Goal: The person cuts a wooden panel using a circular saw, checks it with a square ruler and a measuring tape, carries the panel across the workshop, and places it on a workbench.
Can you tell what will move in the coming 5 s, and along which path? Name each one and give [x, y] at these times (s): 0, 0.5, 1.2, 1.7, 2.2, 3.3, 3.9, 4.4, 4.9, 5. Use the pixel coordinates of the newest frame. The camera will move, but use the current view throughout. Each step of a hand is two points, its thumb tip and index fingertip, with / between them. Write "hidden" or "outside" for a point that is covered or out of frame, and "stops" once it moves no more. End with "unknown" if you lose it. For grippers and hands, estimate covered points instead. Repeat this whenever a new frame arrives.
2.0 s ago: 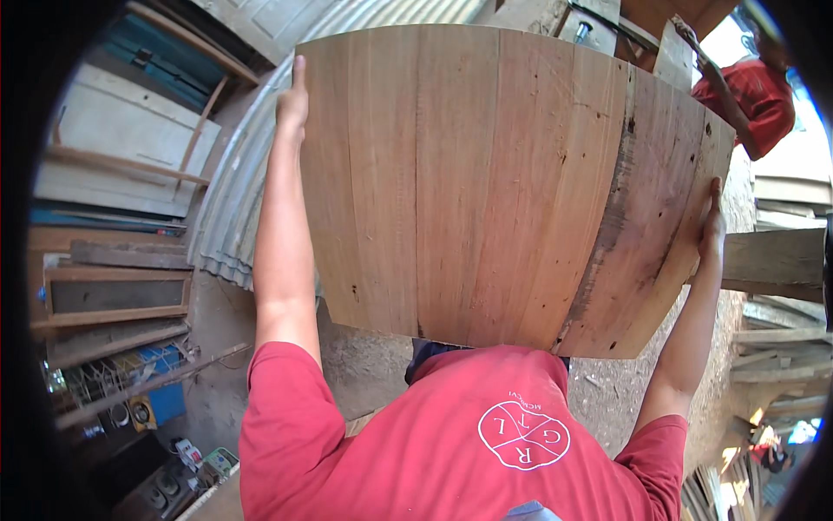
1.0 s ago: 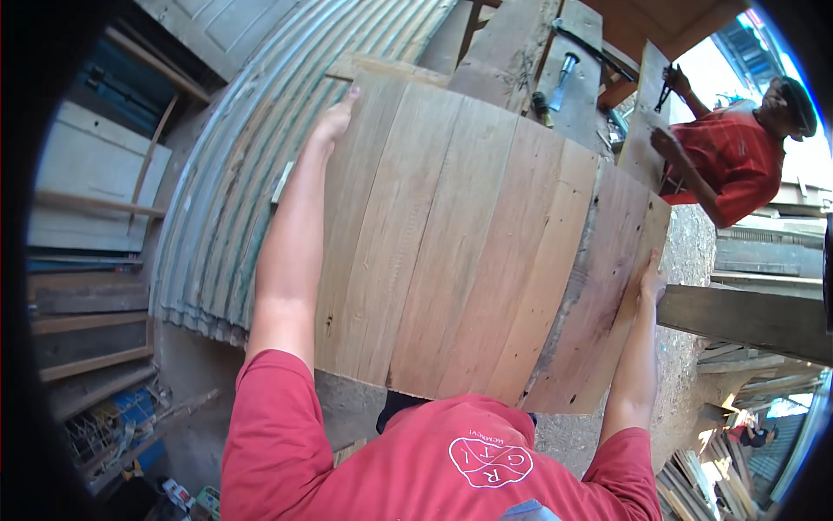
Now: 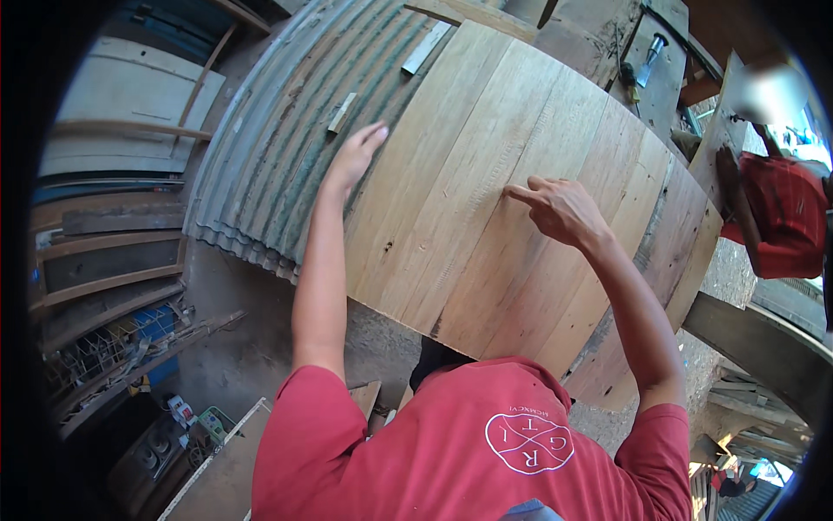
wooden plank panel: [544, 215] [551, 213] [540, 211] [540, 214] [553, 210] [559, 195] [558, 209] stops
left hand: [390, 128]/[387, 124] [345, 198]/[341, 193] [343, 276]/[372, 262] [357, 271]/[384, 255] [373, 271]/[405, 252] [363, 235]/[398, 215] [469, 215]/[466, 184] [505, 184]/[498, 152] [487, 167]/[484, 142] [480, 183]/[464, 155]
right hand: [540, 203]/[512, 188] [523, 195]/[503, 182] [496, 194]/[491, 195] [500, 194]/[493, 192] [523, 207]/[507, 198] [533, 188]/[514, 163] [606, 256]/[605, 229] [645, 364]/[658, 351] [636, 381]/[648, 371] [623, 391]/[634, 383]

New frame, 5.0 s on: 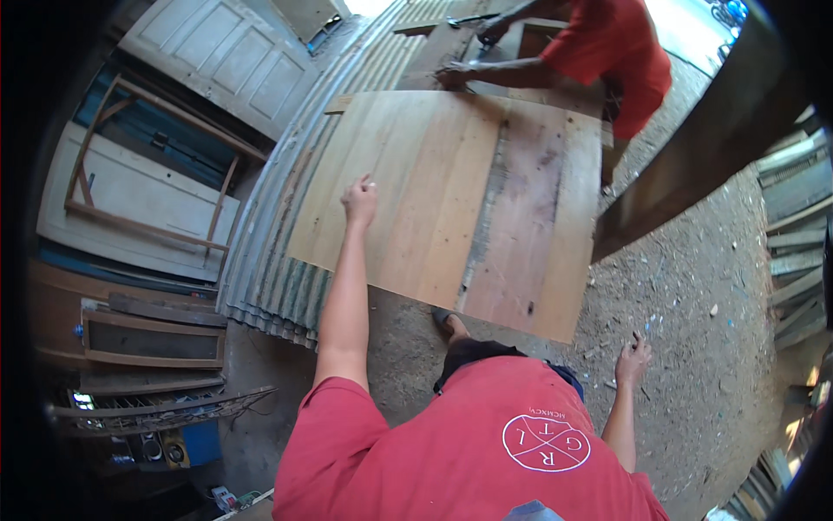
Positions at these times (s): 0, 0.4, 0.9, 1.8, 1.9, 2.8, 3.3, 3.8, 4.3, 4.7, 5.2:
left hand: [380, 188]/[370, 177] [412, 292]/[417, 289] [533, 354]/[518, 359] [730, 404]/[725, 400] [721, 403]/[717, 396] unknown
right hand: [629, 351]/[638, 337] [613, 442]/[616, 437] [668, 429]/[671, 424] [637, 488]/[632, 487] [663, 508]/[660, 509] [712, 452]/[711, 447] outside outside outside outside outside

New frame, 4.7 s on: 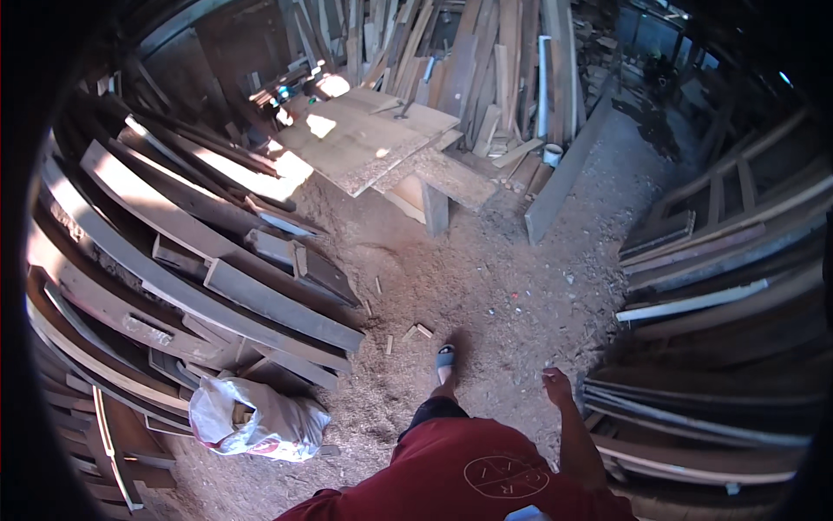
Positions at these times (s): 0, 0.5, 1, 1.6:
left hand: [369, 464]/[365, 468] [455, 245]/[452, 244] [461, 291]/[450, 301] [415, 180]/[408, 185]
right hand: [543, 377]/[545, 372] [556, 355]/[556, 358] [588, 260]/[586, 262] [579, 193]/[578, 197]

